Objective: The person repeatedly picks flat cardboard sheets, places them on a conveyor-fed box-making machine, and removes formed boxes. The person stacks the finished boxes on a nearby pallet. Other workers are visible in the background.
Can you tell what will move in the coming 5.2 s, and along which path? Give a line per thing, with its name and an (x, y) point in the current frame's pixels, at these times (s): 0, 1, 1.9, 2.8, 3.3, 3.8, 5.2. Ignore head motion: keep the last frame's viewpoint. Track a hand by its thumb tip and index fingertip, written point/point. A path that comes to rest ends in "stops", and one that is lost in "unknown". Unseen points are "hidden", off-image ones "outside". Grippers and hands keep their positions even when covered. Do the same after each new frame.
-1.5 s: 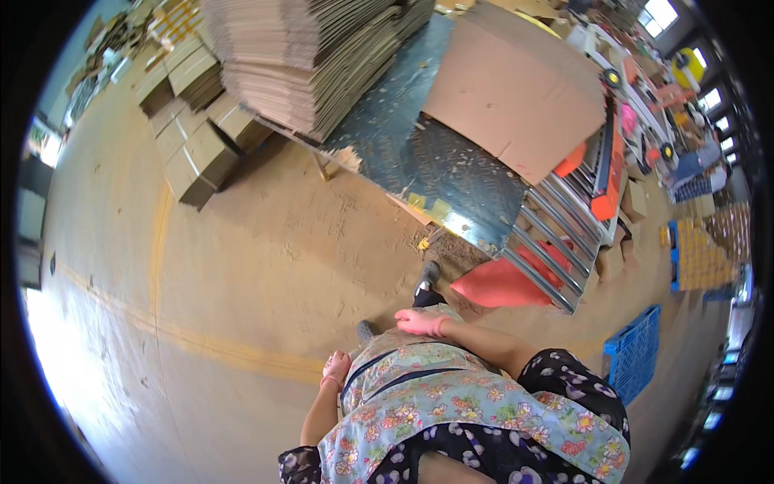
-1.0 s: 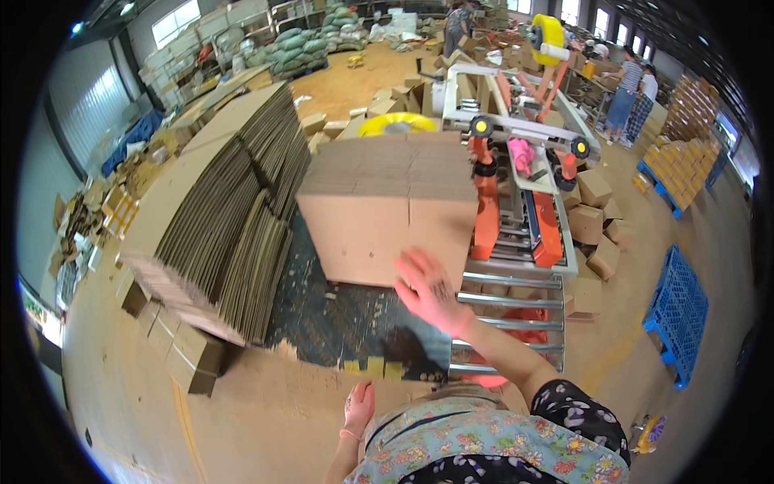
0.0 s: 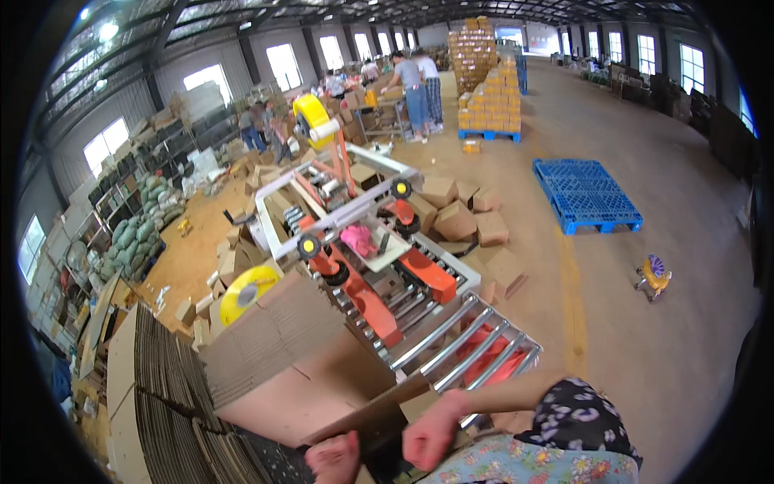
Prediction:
brown cardboard box: (375, 426) (475, 350) (373, 270) hidden hidden hidden hidden
brown cardboard box: (302, 397) (302, 397) (307, 415) (392, 424) (410, 286) (375, 274) hidden
brown cardboard box: hidden hidden hidden (300, 389) (300, 389) (305, 410) (449, 316)
left hand: (354, 443)/(342, 454) (431, 317)/(425, 311) (270, 416)/(258, 410) (339, 418)/(327, 406) (438, 301)/(433, 288) (273, 427)/(263, 416) (425, 285)/(419, 273)
right hand: (426, 470)/(438, 456) (530, 368)/(525, 360) (330, 437)/(330, 431) (452, 417)/(437, 407) (439, 315)/(440, 303) (305, 430)/(296, 422) (496, 349)/(494, 337)

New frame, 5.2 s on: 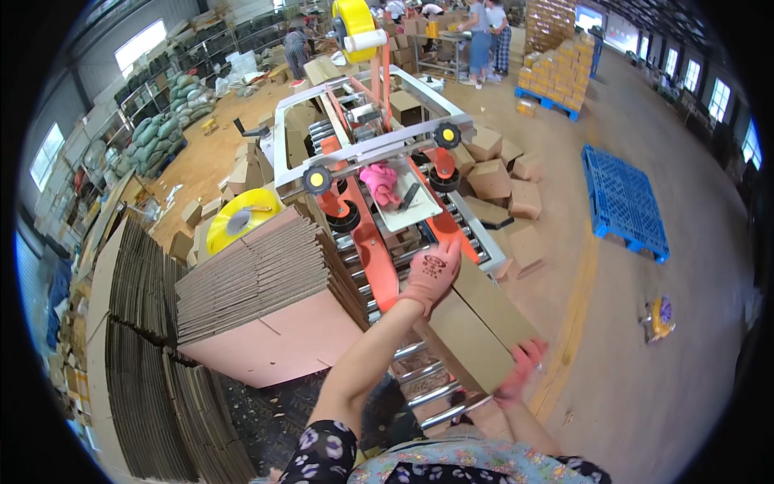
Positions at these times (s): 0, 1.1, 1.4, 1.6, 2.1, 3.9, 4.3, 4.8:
brown cardboard box: (474, 324) (420, 266) (420, 266) hidden hidden hidden hidden hidden
brown cardboard box: (276, 341) (281, 336) (280, 364) (331, 405) (362, 437) hidden hidden hidden
brown cardboard box: hidden hidden hidden (280, 350) (280, 350) (347, 424) (398, 408) (436, 251)
left hand: (456, 262)/(455, 245) (287, 341)/(273, 329) (234, 353)/(223, 345) (295, 412)/(287, 419) (316, 431)/(289, 407) (324, 443)/(317, 406) (349, 369)/(344, 349) (435, 302)/(437, 285)
right hand: (505, 367)/(508, 350) (273, 318)/(267, 285) (288, 400)/(289, 392) (393, 455)/(411, 439) (377, 413)/(365, 386) (348, 421)/(337, 403) (466, 413)/(459, 400) (451, 282)/(461, 267)

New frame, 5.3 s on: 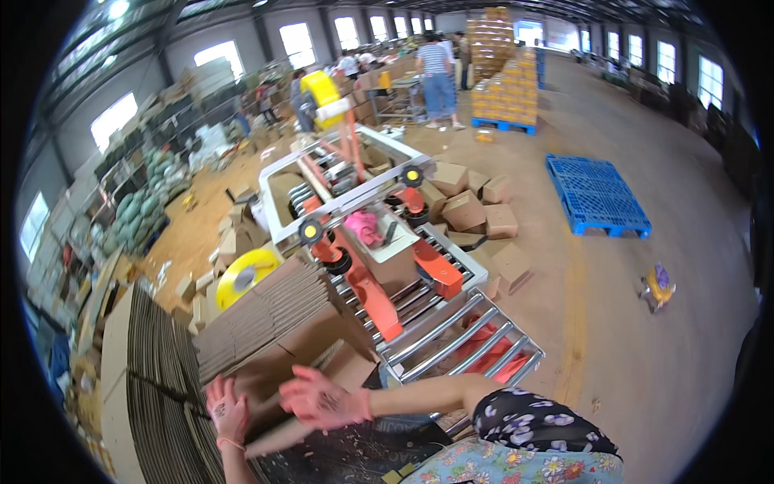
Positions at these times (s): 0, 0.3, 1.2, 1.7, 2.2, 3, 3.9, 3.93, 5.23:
brown cardboard box: (296, 405) (388, 408) (391, 452) (475, 348) (416, 278) hidden hidden hidden hidden
brown cardboard box: hidden (298, 364) (298, 364) (298, 364) (298, 364) (394, 423) (376, 429) (378, 431) (409, 270)
left hand: (243, 397)/(230, 382) (336, 458)/(340, 440) (363, 460)/(353, 431) (435, 311)/(428, 298) (362, 363)/(356, 355) (335, 452)/(334, 461) (362, 471)/(362, 454) (358, 478)/(359, 458) (349, 371)/(344, 365)
right hand: (310, 416)/(296, 408) (390, 448)/(386, 436) (379, 416)/(372, 405) (528, 362)/(523, 355) (342, 335)/(335, 313) (381, 481)/(391, 470) (394, 463)/(403, 453) (391, 463)/(398, 454) (296, 336)/(286, 305)

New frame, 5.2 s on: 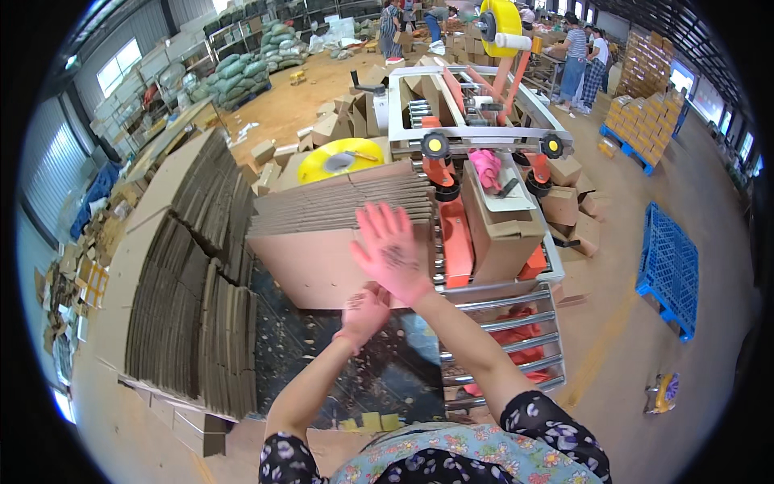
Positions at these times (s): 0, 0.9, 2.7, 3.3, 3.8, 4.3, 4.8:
brown cardboard box: (333, 266) (396, 381) hidden hidden hidden hidden hidden
brown cardboard box: hidden (354, 270) (384, 375) (410, 389) (518, 265) (492, 224) hidden
brown cardboard box: hidden hidden (343, 261) (343, 261) (343, 261) (332, 263) (384, 368)
left hand: (389, 302)/(387, 293) (352, 419)/(358, 391) (361, 388)/(347, 391) (353, 353)/(344, 325) (533, 247)/(534, 233) (325, 269)/(306, 248) (326, 334)/(307, 332)
right hand: (357, 245)/(361, 210) (376, 417)/(378, 405) (414, 427)/(415, 419) (455, 407)/(457, 382) (538, 311)/(551, 297) (339, 256)/(336, 223) (441, 421)/(454, 411)

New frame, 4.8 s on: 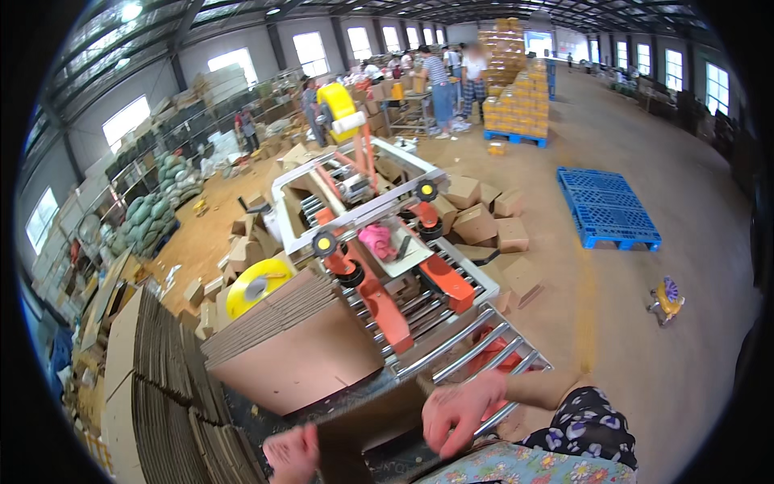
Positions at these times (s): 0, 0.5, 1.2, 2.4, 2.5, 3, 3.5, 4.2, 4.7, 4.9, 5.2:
brown cardboard box: (375, 438) (388, 445) (435, 294) hidden hidden hidden hidden hidden hidden hidden hidden
brown cardboard box: (300, 361) (300, 361) (300, 361) (385, 444) (397, 438) (466, 379) (421, 286) hidden hidden hidden hidden
brown cardboard box: hidden hidden hidden (307, 349) (307, 349) (307, 349) (307, 349) (363, 449) (372, 451) (429, 402) (467, 326)
left hand: (314, 430)/(298, 434) (373, 469)/(360, 441) (453, 305)/(450, 290) (387, 473)/(380, 465) (390, 482)/(389, 467) (431, 346)/(425, 335) (381, 353)/(375, 346) (334, 440)/(322, 445) (354, 460)/(337, 439) (389, 377)/(385, 370) (463, 285)/(456, 275)
right hand: (437, 458)/(446, 446) (413, 417)/(398, 393) (466, 326)/(468, 311) (397, 483)/(393, 471) (401, 459)/(386, 449) (529, 396)/(525, 382) (368, 337)/(364, 313) (437, 462)/(442, 447) (424, 429)/(412, 408) (491, 412)/(483, 399) (500, 353)/(500, 339)

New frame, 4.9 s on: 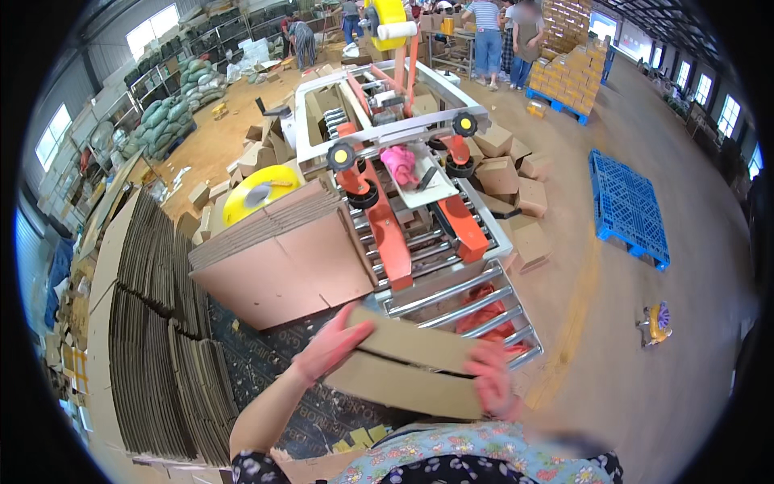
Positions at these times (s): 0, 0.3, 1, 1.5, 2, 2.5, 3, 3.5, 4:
brown cardboard box: (411, 365) (469, 285) (401, 214) hidden hidden hidden hidden hidden hidden
brown cardboard box: (288, 272) (288, 272) (273, 305) (344, 404) (402, 371) (427, 223) (397, 211) hidden hidden
brown cardboard box: hidden hidden hidden (280, 269) (280, 269) (280, 269) (269, 298) (342, 391) (377, 393)
left hand: (373, 325)/(370, 313) (474, 237)/(469, 223) (232, 296)/(220, 281) (327, 442)/(324, 420) (359, 332)/(357, 317) (384, 284)/(379, 270) (251, 287)/(240, 270) (341, 420)/(328, 417) (330, 356)/(321, 337)
right hand: (472, 387)/(467, 370) (496, 323)/(499, 306) (281, 338)/(283, 332) (361, 440)/(357, 430) (468, 388)/(464, 372) (406, 261)/(412, 240) (283, 310)/(283, 301) (365, 437)/(358, 427) (450, 401)/(446, 383)

